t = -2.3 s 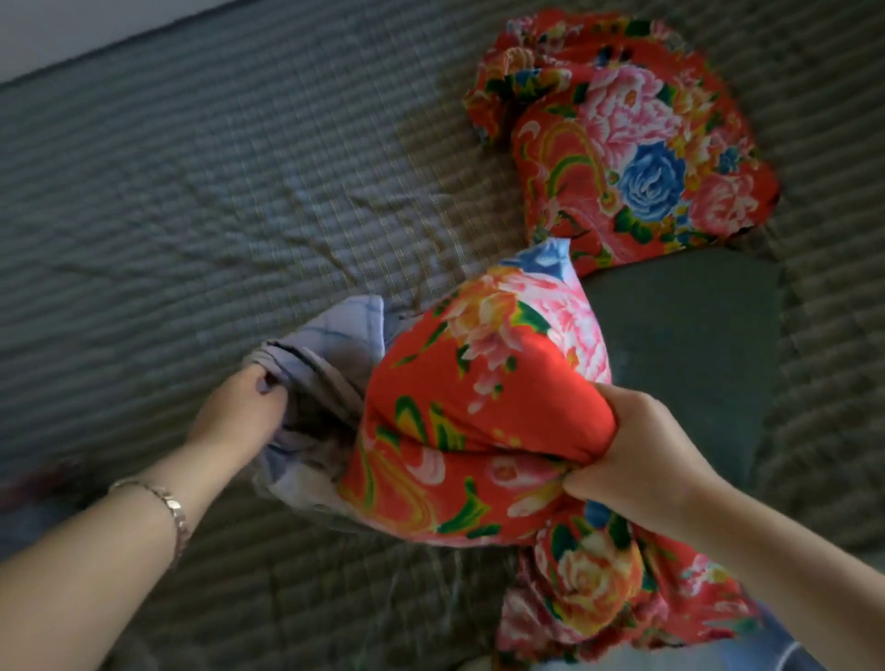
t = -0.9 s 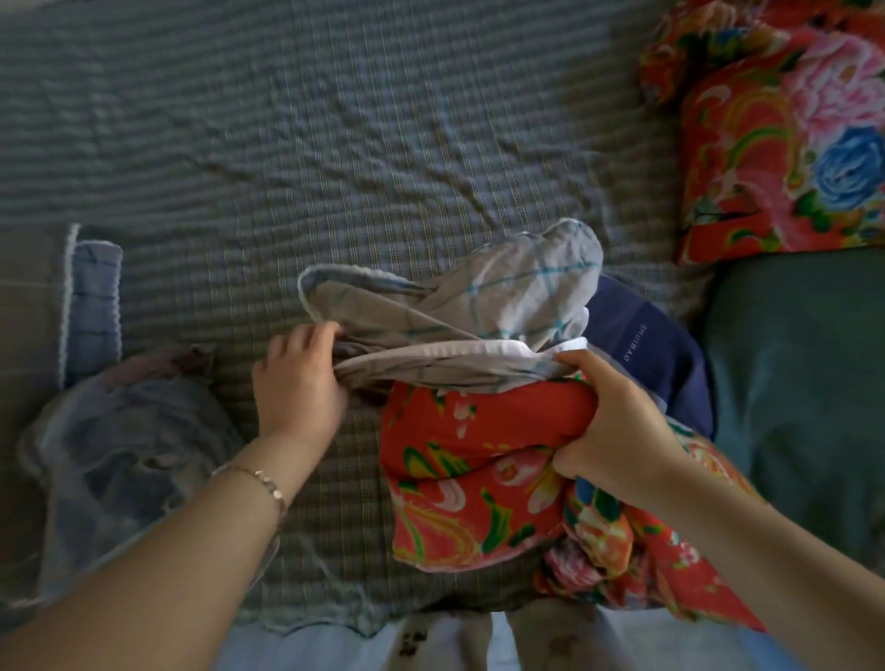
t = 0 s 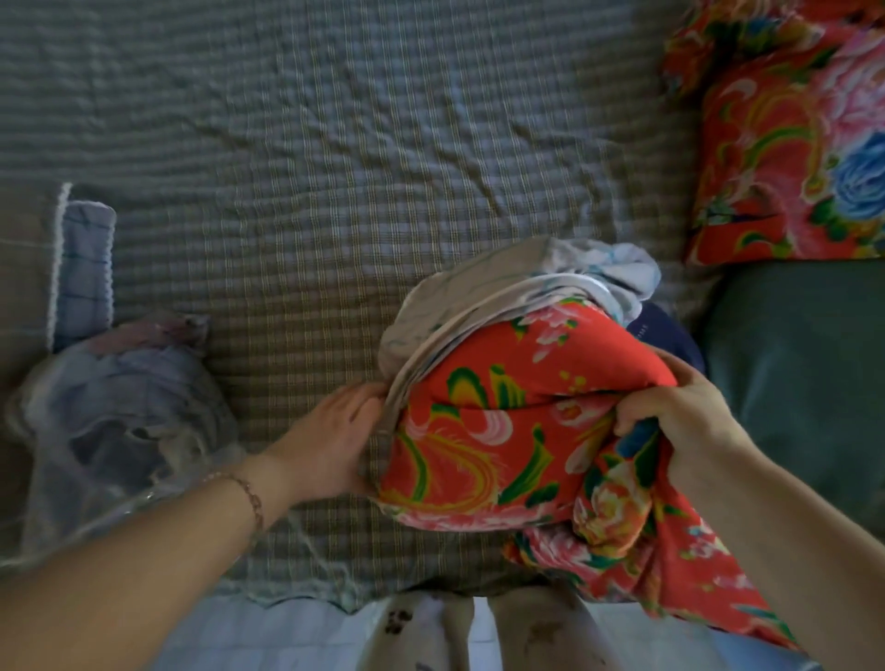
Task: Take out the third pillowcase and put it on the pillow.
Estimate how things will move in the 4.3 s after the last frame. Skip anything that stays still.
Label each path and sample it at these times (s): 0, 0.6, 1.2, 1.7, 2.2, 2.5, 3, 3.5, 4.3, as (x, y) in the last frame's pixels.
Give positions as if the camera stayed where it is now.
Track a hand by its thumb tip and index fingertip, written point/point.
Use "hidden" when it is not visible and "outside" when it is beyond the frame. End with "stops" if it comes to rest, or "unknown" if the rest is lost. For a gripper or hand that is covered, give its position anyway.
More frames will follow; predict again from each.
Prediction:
grey checked pillowcase: (498, 288) (469, 277) (443, 287) (439, 284) (416, 302) (432, 298) (421, 322) (453, 344) (495, 378)
red floral pillow: (567, 457) (598, 415) (587, 406) (589, 417) (598, 416) (596, 415) (568, 416) (579, 462) (596, 490)
left hand: (384, 507)/(388, 404) (447, 361)/(448, 352) (366, 330)/(355, 358) (414, 301)/(426, 326) (350, 323)/(349, 340) (382, 335)/(377, 362) (385, 407)/(388, 414) (471, 440)/(447, 454) (493, 318)/(464, 330)
right hand: (616, 434)/(598, 356) (460, 420)/(475, 310) (433, 375)/(474, 320) (424, 396)/(427, 355) (388, 414)/(391, 349) (414, 423)/(398, 373) (421, 399)/(412, 386) (547, 293)/(543, 280) (591, 403)/(579, 390)

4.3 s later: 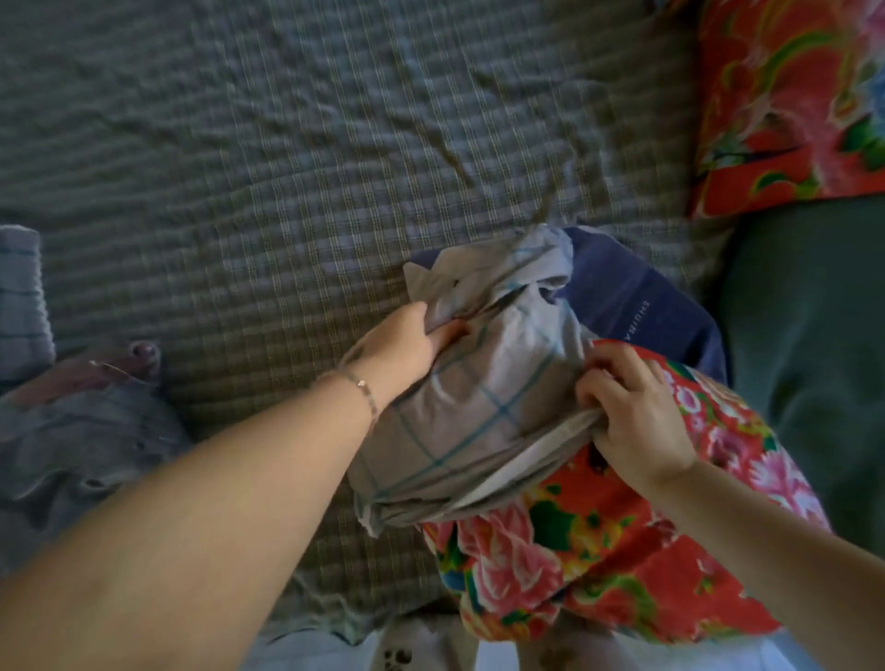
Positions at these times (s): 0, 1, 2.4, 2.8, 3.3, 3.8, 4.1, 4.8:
grey checked pillowcase: (477, 387) (480, 336) (440, 287) (430, 333) (436, 363) (421, 397) (396, 375) (399, 398)
red floral pillow: (608, 519) (587, 525) (557, 630) outside outside outside outside (506, 660)
left hand: (469, 315)/(439, 329) (363, 192)/(361, 214) (366, 398)/(346, 402) (342, 463)/(315, 428) (375, 575)/(375, 556) (371, 576)/(363, 609) (395, 521)/(362, 440) (440, 501)/(442, 546)
right hand: (593, 411)/(578, 396) (667, 450)/(654, 450) (579, 523)/(512, 516) outside/(452, 649) (646, 636)/(529, 530) outside (456, 665)/(447, 609) (522, 495)/(508, 467)

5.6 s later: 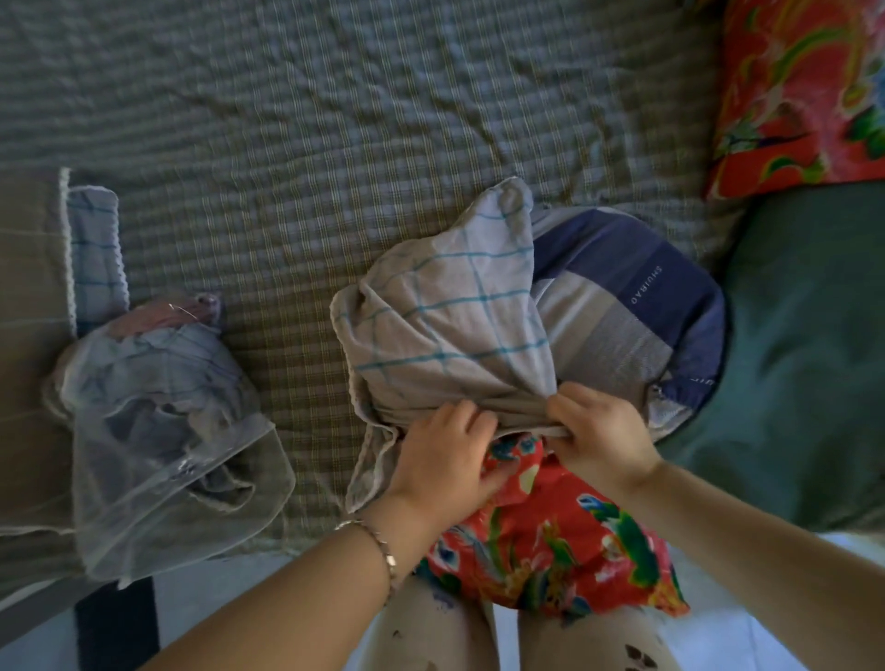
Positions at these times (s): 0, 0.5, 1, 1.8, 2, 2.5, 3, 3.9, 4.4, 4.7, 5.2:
grey checked pillowcase: (445, 325) (442, 330) (459, 345) (429, 322) (419, 313) (405, 311) (390, 328) (397, 347) (396, 327) (372, 303) (370, 297)
red floral pillow: (546, 519) (546, 519) (501, 508) (465, 459) (455, 451) (438, 439) (444, 456) (459, 432) stops
left hand: (518, 460)/(485, 435) (459, 466)/(458, 475) (385, 454)/(380, 470) (371, 435)/(347, 393) (337, 298)/(334, 309) (310, 286)/(306, 293) (306, 302)/(301, 302) (421, 236)/(398, 239) (361, 234)/(350, 257) (316, 216)/(315, 240) (308, 222)/(304, 228)
right hand: (550, 428)/(561, 430) (532, 379)/(528, 381) (573, 421)/(590, 420) (548, 386)/(538, 346) (532, 384)/(527, 342) (345, 302)/(354, 270) (360, 367)/(379, 373) (441, 314)/(467, 300) (492, 308)/(497, 337) (466, 310)/(474, 322) (463, 308)/(457, 312)

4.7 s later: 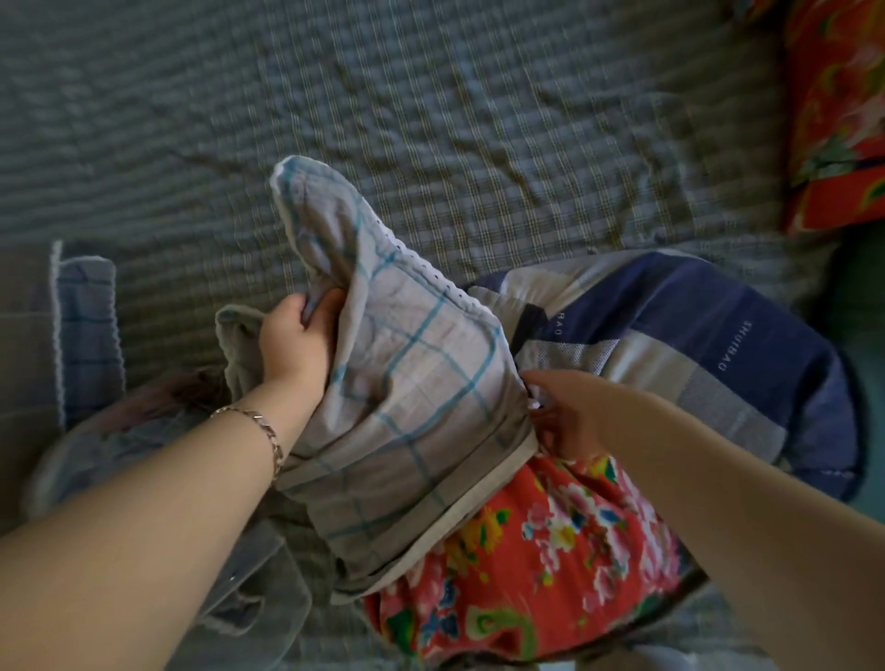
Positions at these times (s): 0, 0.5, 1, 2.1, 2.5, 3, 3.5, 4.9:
grey checked pillowcase: (398, 387) (396, 380) (442, 365) (453, 327) (418, 327) (410, 373) (423, 375) (419, 383)
red floral pillow: (523, 553) (523, 553) (523, 553) (490, 541) (495, 516) (492, 583) (460, 595) (460, 595)
left hand: (328, 288)/(327, 319) (319, 295)/(314, 302) (280, 242)/(274, 265) (430, 462)/(425, 420) (383, 393)/(403, 409) (481, 505)/(452, 540) (363, 393)/(365, 387) (382, 483)/(388, 494)
right hand: (511, 384)/(524, 401) (509, 383)/(502, 389) (634, 453)/(636, 481) (493, 463)/(495, 434) (536, 425)/(530, 406) (406, 438)/(400, 371) (426, 417)/(429, 389) (421, 468)/(437, 463)

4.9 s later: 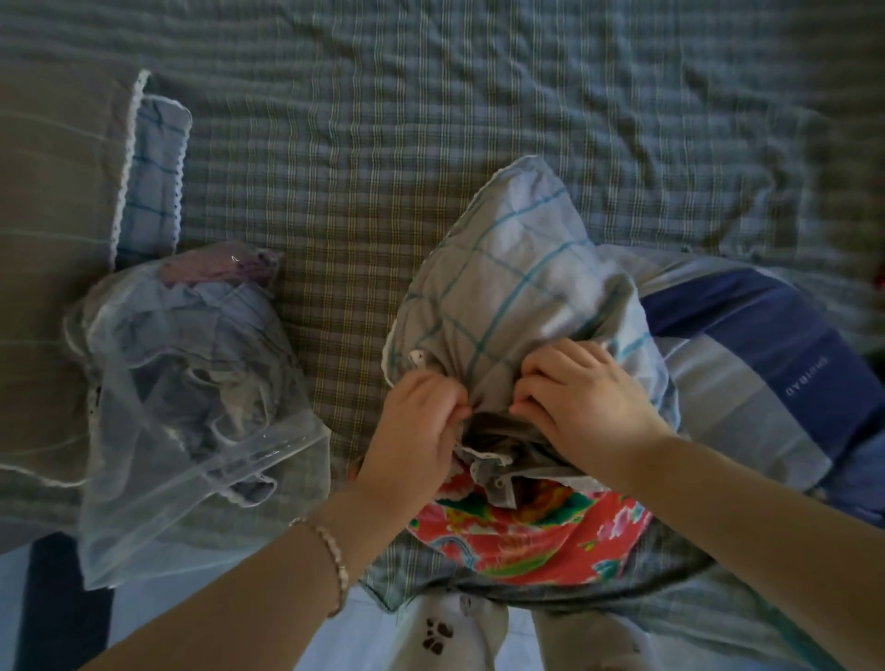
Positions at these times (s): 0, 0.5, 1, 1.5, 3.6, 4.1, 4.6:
grey checked pillowcase: (526, 318) (536, 331) (541, 317) (506, 326) (511, 524) hidden (514, 293)
red floral pillow: (526, 526) (526, 526) (526, 526) (526, 526) outside outside (630, 451)
left hand: (462, 401)/(460, 414) (464, 286)/(437, 297) (447, 238)/(426, 248) (405, 178)/(390, 190) outside outside (375, 400)/(392, 392)
right hand: (513, 396)/(519, 399) (506, 487)/(515, 493) (499, 399)/(474, 405) (516, 515)/(495, 525) (819, 666)/(800, 650) unknown

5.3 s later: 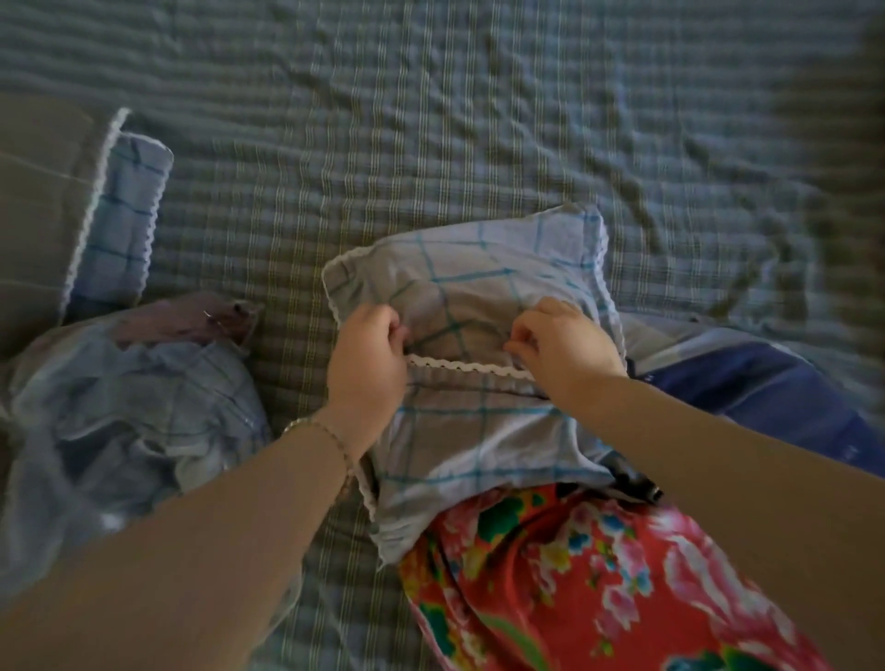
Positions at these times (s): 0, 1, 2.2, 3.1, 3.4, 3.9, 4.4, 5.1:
grey checked pillowcase: (477, 360) (483, 385) (510, 445) (356, 279) (453, 244) (527, 333) (530, 371) (528, 371)
red floral pillow: (581, 567) (581, 567) outside outside outside outside outside outside
left hand: (396, 320)/(397, 332) (559, 596)/(525, 513) (474, 589)/(442, 589) unknown
right hand: (506, 330)/(511, 337) (621, 555)/(624, 510) outside/(801, 586) unknown

